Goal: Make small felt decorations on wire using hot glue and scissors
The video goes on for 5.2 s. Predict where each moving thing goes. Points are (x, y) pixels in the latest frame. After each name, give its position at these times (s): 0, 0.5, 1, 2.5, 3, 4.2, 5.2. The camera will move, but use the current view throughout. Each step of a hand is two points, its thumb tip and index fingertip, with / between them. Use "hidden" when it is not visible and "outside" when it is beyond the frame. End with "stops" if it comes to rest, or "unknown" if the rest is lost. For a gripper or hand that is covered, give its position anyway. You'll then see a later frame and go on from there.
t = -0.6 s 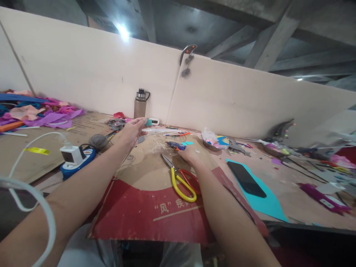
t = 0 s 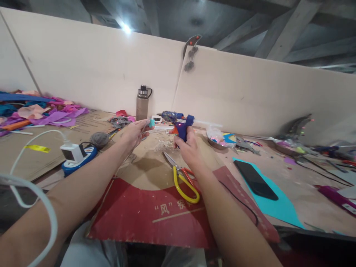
small teal felt piece: (152, 123) (153, 123) (154, 123) (153, 128) (159, 132) (164, 134) (164, 135)
blue hot glue gun: (180, 125) (176, 126) (175, 126) (183, 141) (190, 146) stops
left hand: (150, 121)/(150, 121) (151, 120)/(151, 122) (152, 120)/(153, 123) (156, 129)/(157, 128) (157, 130)/(158, 130) (166, 133)/(165, 133) (165, 133)/(164, 135)
right hand: (177, 137)/(176, 130) (173, 138)/(171, 132) (173, 138)/(171, 132) (181, 145)/(184, 145) (158, 133)/(165, 132) (168, 130)/(167, 133) (167, 132)/(168, 135)

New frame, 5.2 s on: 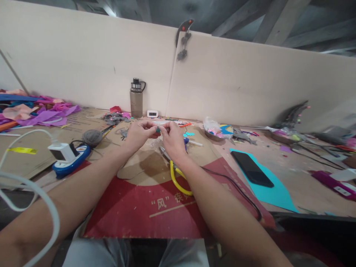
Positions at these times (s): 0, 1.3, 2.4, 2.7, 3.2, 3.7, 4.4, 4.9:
small teal felt piece: (158, 130) (160, 131) (144, 123) (127, 113) (128, 108) (138, 115) (143, 117) (145, 117)
blue hot glue gun: (186, 141) (186, 141) (186, 141) (186, 141) (186, 141) (177, 139) (178, 117) (171, 118)
gray yarn strand: hidden hidden (126, 161) (114, 165) (105, 175) (109, 170) (108, 179) (106, 181)
left hand: (159, 128)/(158, 130) (161, 127)/(158, 129) (143, 121)/(144, 121) (125, 110)/(126, 112) (124, 106)/(125, 108) (136, 112)/(137, 115) (140, 116)/(140, 118) (141, 116)/(141, 117)
right hand: (162, 127)/(162, 129) (161, 127)/(163, 130) (158, 131)/(156, 136) (140, 144)/(135, 147) (140, 150)/(137, 154) (180, 144)/(180, 145) (178, 127)/(177, 126) (169, 131)/(170, 123)

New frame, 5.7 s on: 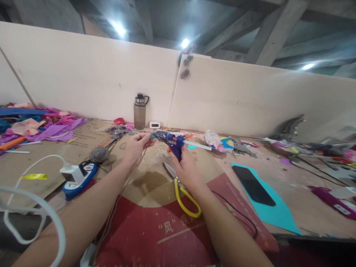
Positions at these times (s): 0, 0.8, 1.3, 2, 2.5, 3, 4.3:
small teal felt piece: (153, 136) (154, 137) (154, 137) (153, 136) (155, 136) (157, 139) (161, 143)
blue hot glue gun: (174, 142) (174, 142) (174, 142) (175, 142) (180, 139) hidden (172, 151)
gray yarn strand: (117, 202) (119, 199) (120, 198) (120, 197) (121, 198) (141, 173) (141, 197)
left hand: (151, 134)/(151, 136) (152, 134)/(151, 136) (152, 134)/(151, 136) (152, 134)/(151, 136) (153, 135)/(152, 136) (153, 139)/(154, 140) (162, 142)/(160, 143)
right hand: (173, 154)/(172, 145) (173, 153)/(173, 145) (174, 153)/(174, 144) (174, 153)/(174, 142) (179, 150)/(180, 143) unknown

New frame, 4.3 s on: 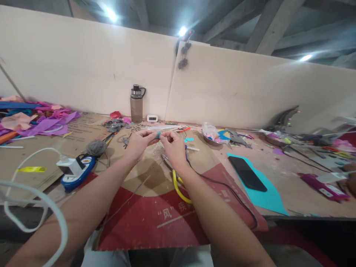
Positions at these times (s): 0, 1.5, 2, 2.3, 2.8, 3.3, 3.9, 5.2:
small teal felt piece: (158, 135) (161, 139) (159, 142) stops
left hand: (159, 133)/(157, 135) (160, 139)/(163, 138) (160, 141)/(160, 143) (162, 142)/(164, 140) (160, 139)/(161, 140) (160, 141)/(161, 142) (161, 143)/(162, 142) (158, 139)/(158, 140)

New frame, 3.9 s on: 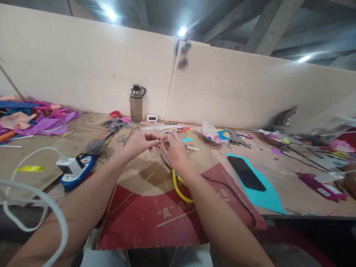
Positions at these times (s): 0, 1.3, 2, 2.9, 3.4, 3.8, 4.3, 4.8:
small teal felt piece: (160, 142) (158, 140) (137, 120) (146, 124) (147, 128) (149, 130) stops
blue hot glue gun: (169, 142) (169, 142) (169, 142) (179, 141) (174, 132) (170, 134) stops
gray yarn strand: (144, 182) (139, 188) (133, 193) (129, 175) stops
left hand: (161, 142)/(162, 141) (158, 138)/(158, 139) (133, 117)/(134, 121) (144, 123)/(143, 123) (145, 125)/(144, 127) (148, 127)/(147, 129) stops
right hand: (163, 141)/(161, 141) (164, 141)/(163, 142) (139, 166)/(140, 167) (181, 147)/(180, 147) (170, 145)/(170, 137) (169, 146)/(167, 140) stops

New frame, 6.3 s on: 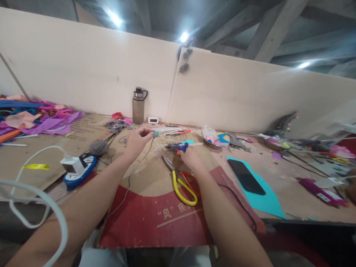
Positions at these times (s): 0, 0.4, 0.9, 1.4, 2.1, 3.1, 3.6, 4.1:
small teal felt piece: (156, 133) (157, 135) (159, 138) (157, 137) (159, 136) (163, 138) stops
blue hot glue gun: (179, 148) (187, 152) stops
gray yarn strand: (130, 177) (131, 176) (135, 187) (136, 188) (136, 189) (142, 185) (140, 187) (139, 188)
left hand: (154, 133)/(154, 133) (153, 135)/(154, 134) (160, 136)/(160, 136) (158, 134)/(157, 135) (158, 133)/(157, 135) (161, 134)/(162, 137) stops
right hand: (180, 150)/(183, 151) (157, 139)/(163, 137) (163, 136)/(162, 138) (161, 138)/(162, 139) (163, 136)/(162, 140) stops

